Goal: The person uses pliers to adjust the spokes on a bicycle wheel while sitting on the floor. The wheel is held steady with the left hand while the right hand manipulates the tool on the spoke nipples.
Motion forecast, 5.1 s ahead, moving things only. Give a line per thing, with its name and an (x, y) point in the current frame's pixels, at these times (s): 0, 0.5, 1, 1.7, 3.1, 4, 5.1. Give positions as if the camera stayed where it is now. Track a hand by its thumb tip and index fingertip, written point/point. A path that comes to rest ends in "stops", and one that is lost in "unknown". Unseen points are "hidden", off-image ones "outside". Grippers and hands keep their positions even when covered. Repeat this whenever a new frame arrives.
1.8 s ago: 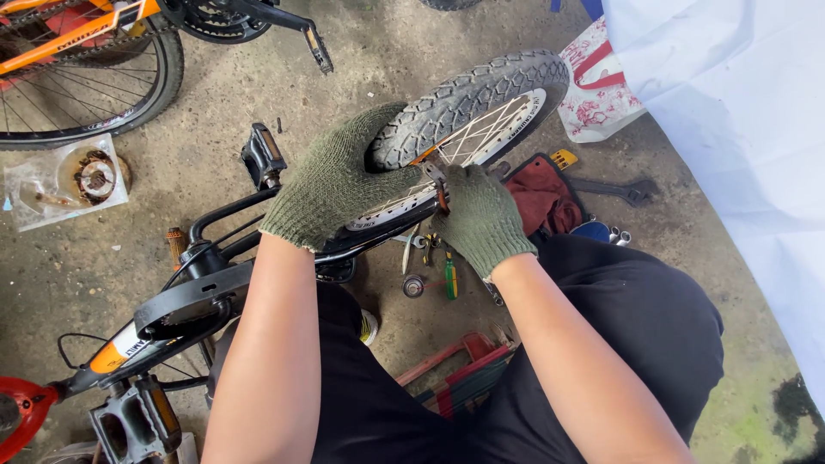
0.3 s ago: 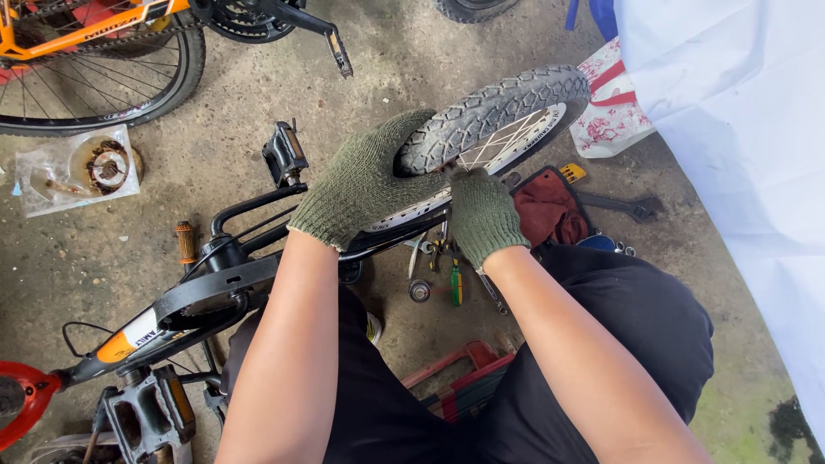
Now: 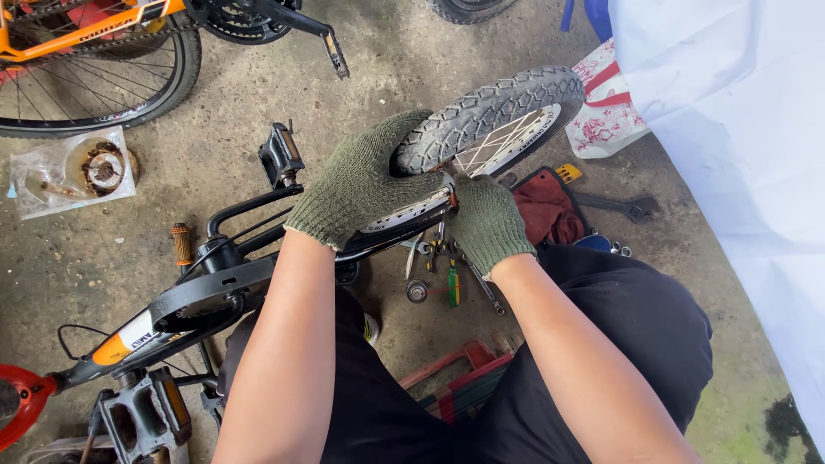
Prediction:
orange-handled pliers: (451, 191) (455, 190) (454, 169) hidden hidden hidden (448, 201)
left hand: (439, 185)/(427, 116) (438, 186)/(426, 116) (442, 186)/(430, 115) (445, 185)/(431, 115) (435, 157)/(432, 118) stops
right hand: (454, 209)/(462, 187) (465, 209)/(470, 185) (454, 191)/(461, 178) (457, 190)/(461, 178) (461, 197)/(461, 184) (454, 205)/(454, 182) (454, 217)/(453, 187)

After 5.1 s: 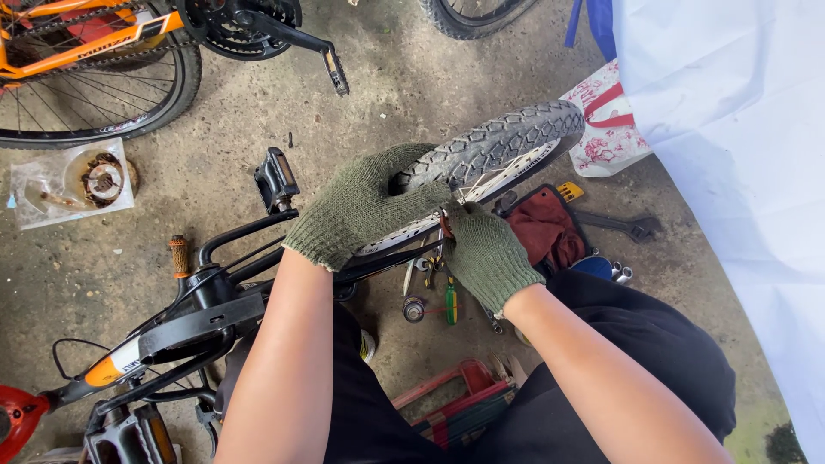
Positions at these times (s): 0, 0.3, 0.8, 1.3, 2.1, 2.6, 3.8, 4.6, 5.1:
orange-handled pliers: (446, 224) (445, 224) (448, 205) (450, 207) (453, 210) (447, 208) (481, 187) (504, 199) (491, 210)
left hand: (434, 197)/(431, 155) (434, 196)/(430, 156) (436, 193)/(433, 153) (442, 192)/(434, 151) (371, 156)/(385, 135) (389, 185)/(399, 173) (418, 213)/(409, 157) (405, 225)/(399, 158) (345, 145)/(363, 161)
right hand: (452, 240)/(452, 209) (450, 242)/(444, 209) (446, 221)/(447, 210) (452, 206)/(438, 208) (462, 202)/(442, 204) (460, 205)/(441, 196) (503, 200)/(494, 191) (544, 229)/(510, 198) (483, 233)/(486, 202)

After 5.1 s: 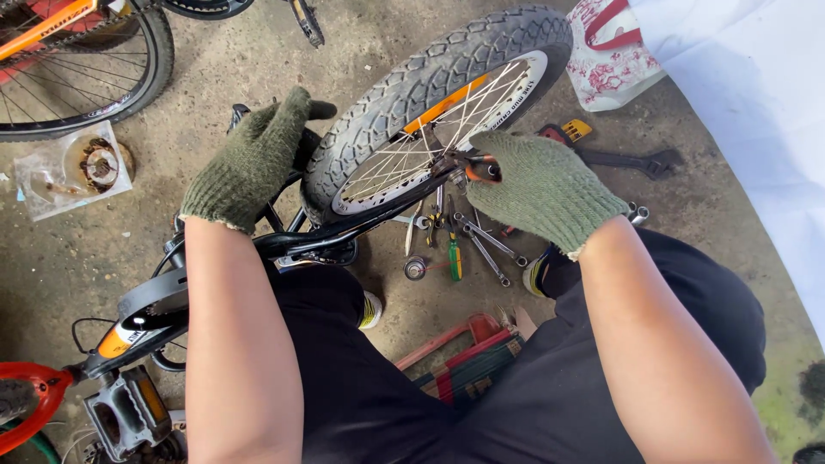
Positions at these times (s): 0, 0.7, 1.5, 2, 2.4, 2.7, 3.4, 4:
orange-handled pliers: (477, 165) (441, 164) (439, 165) (439, 164) (443, 162) (446, 162) (451, 162) (438, 161)
small bicycle wheel with white rim and grey tire: (436, 124) (444, 126) (447, 124) (452, 125) (455, 124) (452, 124) (446, 126) (444, 125)
left hand: (303, 97)/(332, 118) (380, 174)/(370, 102) (386, 172)/(381, 101) (404, 168)/(391, 94) (409, 165)/(396, 92) (406, 168)/(395, 96) (380, 179)/(384, 106) (373, 183)/(380, 110)
right hand: (468, 191)/(473, 158) (447, 193)/(458, 151) (449, 178)/(451, 150) (442, 176)/(451, 156) (445, 175)/(451, 162) (445, 178)/(452, 158) (451, 175)/(458, 152) (443, 175)/(457, 160)

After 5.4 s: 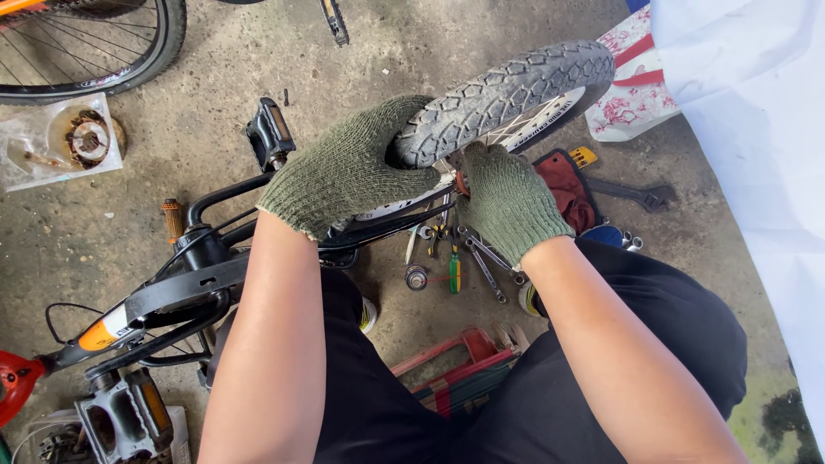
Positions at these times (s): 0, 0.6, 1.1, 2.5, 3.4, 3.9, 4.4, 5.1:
orange-handled pliers: (460, 179) (458, 178) (456, 173) (464, 167) (516, 178) (546, 185) (538, 187) (569, 213)
small bicycle wheel with white rim and grey tire: (477, 134) (480, 131) (480, 127) (478, 130) (474, 135) (474, 153) (483, 157) (483, 157)
left hand: (424, 183)/(429, 107) (429, 180)/(428, 106) (431, 181)/(433, 107) (434, 185)/(429, 103) (427, 183)/(427, 106) (409, 161)/(429, 113) (443, 216)/(456, 194) (412, 243)/(414, 229)
right hand: (469, 188)/(478, 167) (464, 188)/(471, 162) (462, 186)/(467, 168) (480, 175)/(469, 169) (535, 204)/(532, 181) (775, 158)/(759, 122) (667, 208)/(619, 185) (640, 246)/(608, 232)

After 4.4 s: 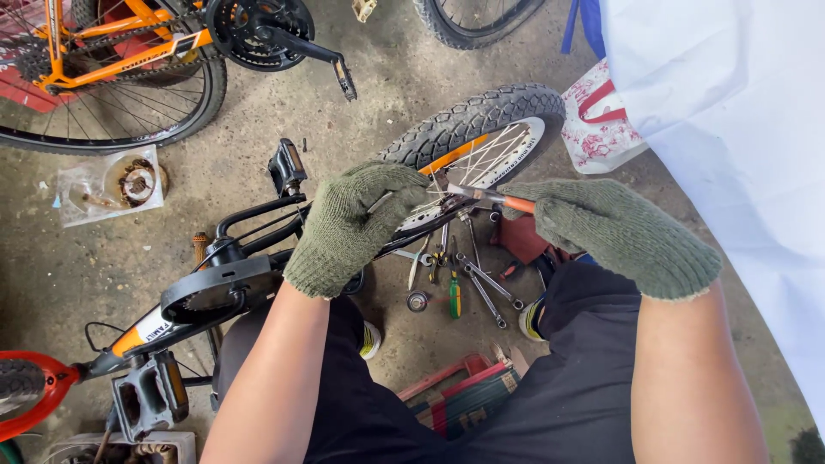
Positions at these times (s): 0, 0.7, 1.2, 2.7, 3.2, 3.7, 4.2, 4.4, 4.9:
orange-handled pliers: (503, 200) (521, 213) (513, 250) (445, 193) (443, 191) (443, 187) (445, 189) stops
left hand: (411, 207)/(421, 189) (392, 237)/(395, 226) (454, 249)/(462, 229) (412, 191)/(404, 126) (412, 192)/(403, 130) (409, 195)/(403, 131) (415, 185)/(410, 125) stops
right hand: (608, 212)/(567, 195) (583, 241)/(551, 226) (549, 273)/(518, 235) (443, 199)/(459, 178) (438, 206)/(455, 185) (450, 195)/(448, 187) (461, 191)/(444, 185) (477, 186)/(454, 179) (477, 183)/(447, 187)

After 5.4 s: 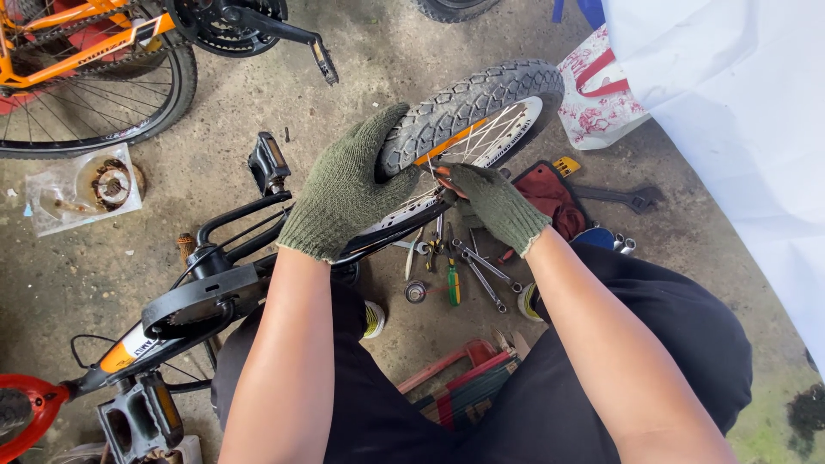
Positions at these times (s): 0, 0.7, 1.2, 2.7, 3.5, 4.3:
orange-handled pliers: (445, 178) (451, 180) (452, 175) (451, 176) (453, 180) (462, 184)
left hand: (408, 176)/(403, 106) (419, 176)/(408, 107) (426, 173)/(414, 102) (428, 163)/(416, 106) (435, 166)/(420, 105) (439, 169)/(421, 101)
right hand: (456, 174)/(438, 172) (484, 161)/(445, 172) (471, 158)/(446, 162) (463, 156)/(450, 162) (458, 153)/(455, 178) (471, 201)/(458, 178)

